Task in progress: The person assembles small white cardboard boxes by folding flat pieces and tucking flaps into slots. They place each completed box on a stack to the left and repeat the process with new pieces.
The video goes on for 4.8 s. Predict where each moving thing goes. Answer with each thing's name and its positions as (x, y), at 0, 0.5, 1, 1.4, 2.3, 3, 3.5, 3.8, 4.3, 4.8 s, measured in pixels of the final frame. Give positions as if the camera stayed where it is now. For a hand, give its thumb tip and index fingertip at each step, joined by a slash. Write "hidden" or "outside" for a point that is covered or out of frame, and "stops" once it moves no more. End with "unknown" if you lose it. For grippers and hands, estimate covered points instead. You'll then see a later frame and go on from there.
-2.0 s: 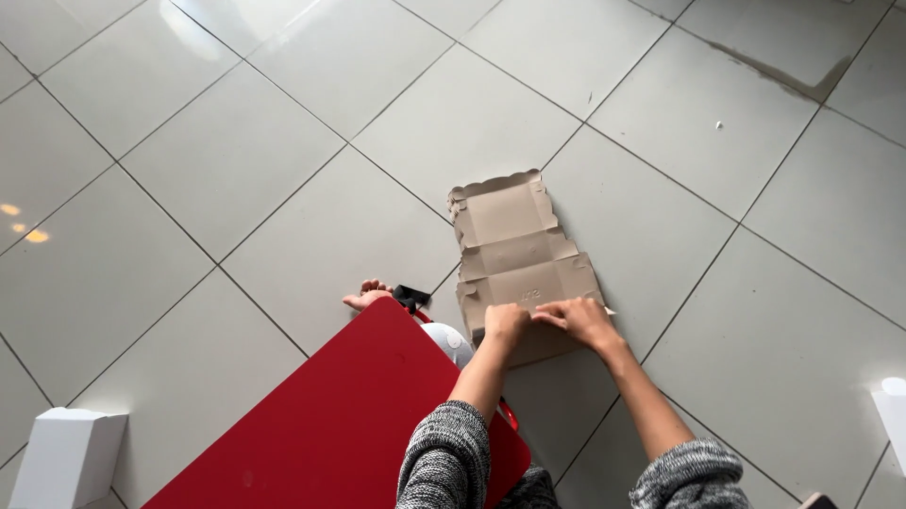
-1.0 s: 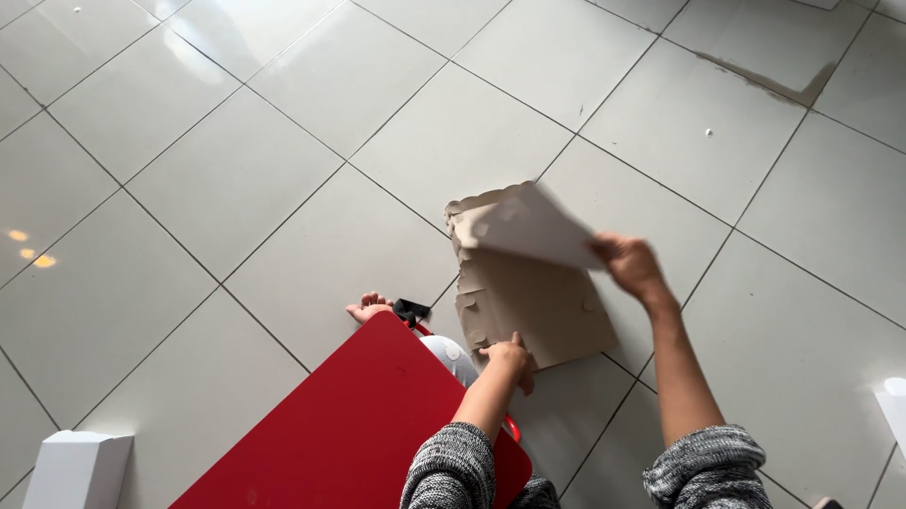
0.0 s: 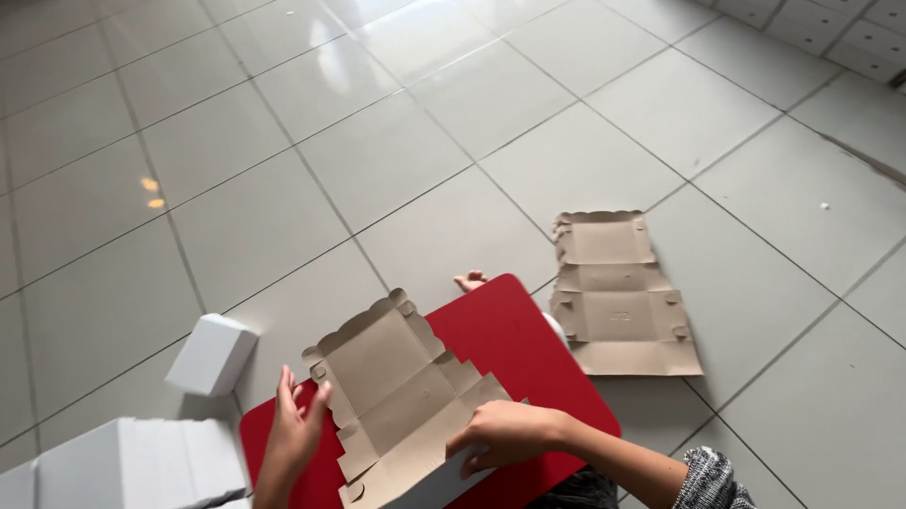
white and brown cardboard box blank: (408, 403) (394, 395) (388, 402) (401, 428) (413, 424) (411, 416) (412, 415) (417, 423) (424, 421) (425, 421)
left hand: (325, 385)/(283, 368) (413, 480)/(395, 437) (363, 501)/(358, 457) outside (414, 440)/(391, 401) (359, 414)/(318, 390) (369, 408)/(322, 388) (384, 398)/(369, 361) (406, 396)/(392, 362) (414, 388)/(401, 357)
right hand: (467, 473)/(456, 465) (419, 470)/(413, 444) (456, 421)/(447, 385) (512, 503)/(470, 452) (420, 430)/(398, 394) (430, 387)/(425, 346) (373, 375)/(375, 344) (397, 396)/(380, 370) (404, 399)/(394, 364) (411, 390)/(408, 356)

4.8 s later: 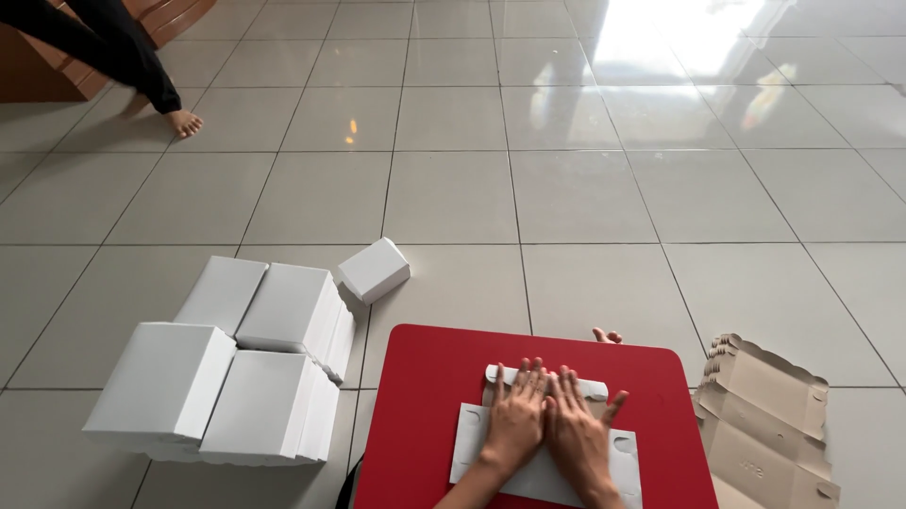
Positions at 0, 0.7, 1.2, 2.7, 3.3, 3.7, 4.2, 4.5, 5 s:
white and brown cardboard box blank: (545, 436) (544, 433) (543, 435) (560, 394) (516, 406) (510, 416) (505, 416) (506, 413) (512, 406)
left hand: (549, 401)/(548, 368) (525, 395)/(523, 359) (525, 399)/(522, 361) (543, 340)/(552, 335) (591, 440)/(584, 431) (557, 436)/(563, 432) (561, 450)/(566, 453) (558, 453)/(566, 450) (574, 462)/(583, 448)
right hand: (548, 400)/(554, 371) (561, 407)/(559, 377) (556, 414)/(555, 381) (645, 392)/(656, 374) (602, 433)/(594, 432) (570, 457)/(576, 463) (571, 454)/(576, 467) (567, 455)/(572, 468) (568, 454)/(581, 453)

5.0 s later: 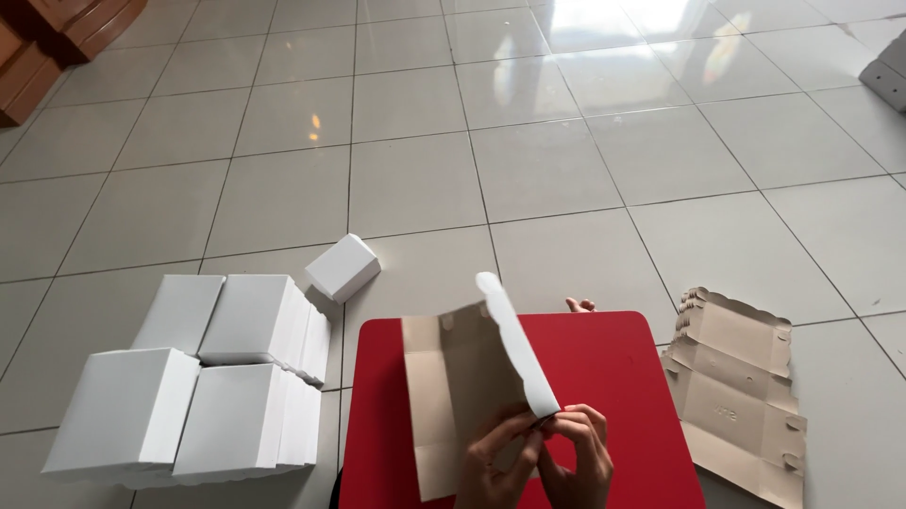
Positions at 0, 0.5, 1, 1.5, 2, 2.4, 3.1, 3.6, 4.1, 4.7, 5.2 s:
white and brown cardboard box blank: (474, 389) (483, 390) (526, 401) (522, 395) (505, 412) (500, 410) (498, 416) (507, 430) (497, 417) (487, 401) (505, 346)
left hand: (537, 435)/(545, 420) (519, 420)/(528, 419) (432, 430)/(451, 425) (538, 433)/(545, 422) (551, 462)/(548, 439) (550, 462)/(549, 435) (560, 476)/(571, 452) (565, 499)/(593, 476) (542, 462)/(577, 446) (531, 465)/(524, 450) (508, 394)/(509, 333)
right hand: (534, 428)/(545, 425) (579, 415)/(596, 396) (607, 406)/(607, 400) (567, 440)/(562, 431) (561, 442)/(563, 442) (561, 441)/(562, 438) (562, 454)/(563, 450) (560, 466)/(549, 418) (550, 451)/(548, 451) (543, 470)/(538, 464) (532, 378)/(526, 389)

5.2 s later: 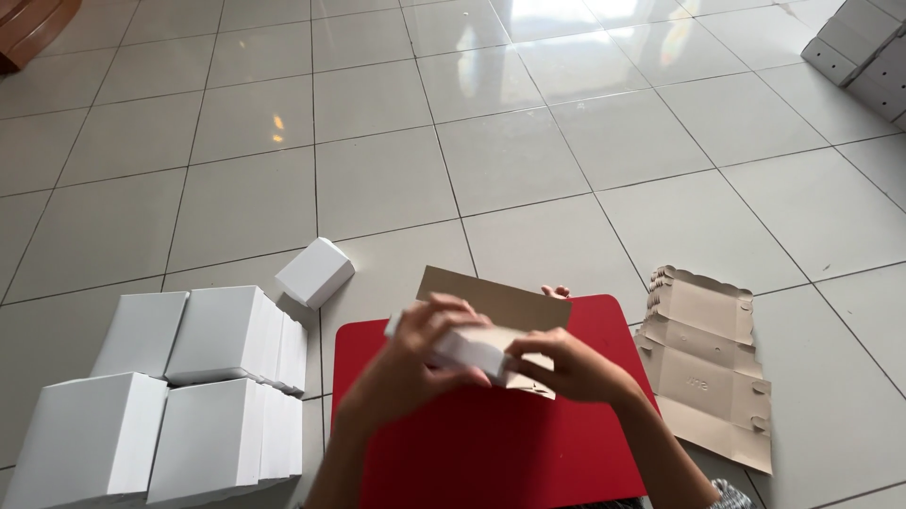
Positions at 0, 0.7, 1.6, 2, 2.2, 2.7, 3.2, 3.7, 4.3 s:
white and brown cardboard box blank: (481, 336) (492, 346) (475, 367) (457, 380) (457, 382) (460, 378) (470, 381) (472, 377) (463, 396)
left hand: (487, 384)/(484, 323) (528, 269)/(526, 242) (475, 436)/(442, 443) (421, 455)/(405, 450) (480, 453)/(469, 428) (501, 437)/(501, 425) (503, 412)/(519, 400) (510, 428)/(521, 396) (517, 429)/(514, 392)
right hand: (509, 366)/(505, 377) (480, 338)/(481, 332) (479, 440)/(486, 444) (544, 384)/(536, 360) (573, 372)/(593, 338) (568, 372)/(571, 353) (538, 403)/(540, 358) (584, 369)/(573, 340) (547, 423)/(515, 382)

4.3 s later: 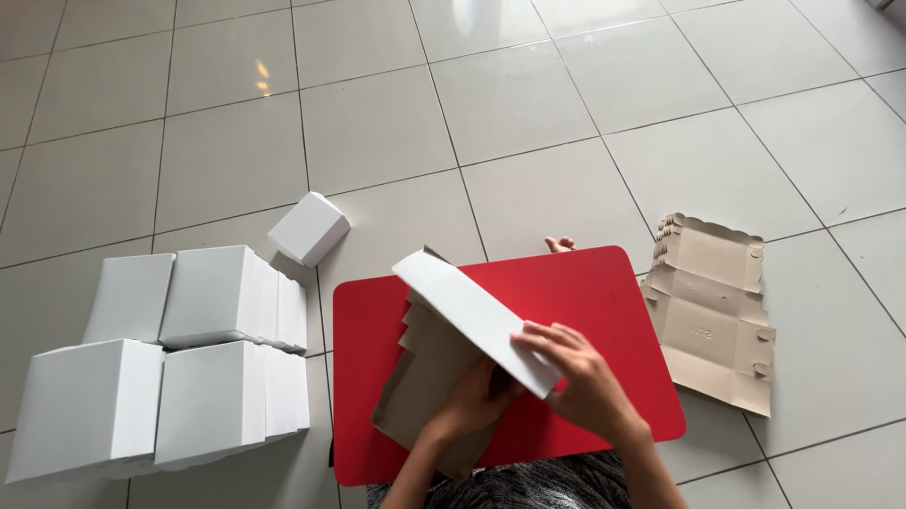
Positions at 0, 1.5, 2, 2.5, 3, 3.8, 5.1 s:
white and brown cardboard box blank: (464, 353) (443, 332) (449, 330) (456, 332) (451, 332) (456, 327) (460, 336)
left hand: (519, 384)/(516, 347) (495, 366)/(498, 359) (498, 369)/(503, 362) (506, 368)/(507, 354) (500, 366)/(500, 369) (505, 363)/(500, 367) (527, 379)/(524, 357)
right hand: (550, 378)/(517, 339) (516, 373)/(515, 366) (514, 375)/(512, 366) (520, 372)/(516, 363) (522, 368)/(524, 366) (522, 370)/(522, 368) (526, 370)/(531, 368)

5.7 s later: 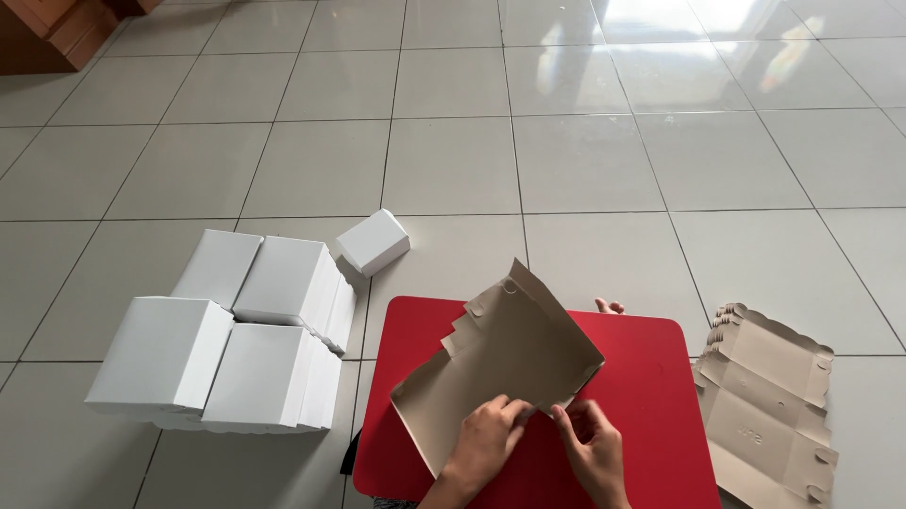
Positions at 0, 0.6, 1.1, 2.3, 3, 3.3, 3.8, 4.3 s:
left hand: (525, 424)/(529, 413) (529, 410)/(539, 403) (530, 416)/(538, 414) (543, 417)/(547, 409) (552, 429)/(550, 424) (543, 437)/(548, 428) (543, 421)/(542, 415) (521, 429)/(522, 445)
right hand: (555, 410)/(562, 426) (547, 423)/(549, 422) (547, 424)/(552, 425) (558, 419)/(563, 422) (545, 437)/(546, 433) (541, 443)/(563, 421) (548, 428)/(562, 405) (607, 411)/(596, 372)

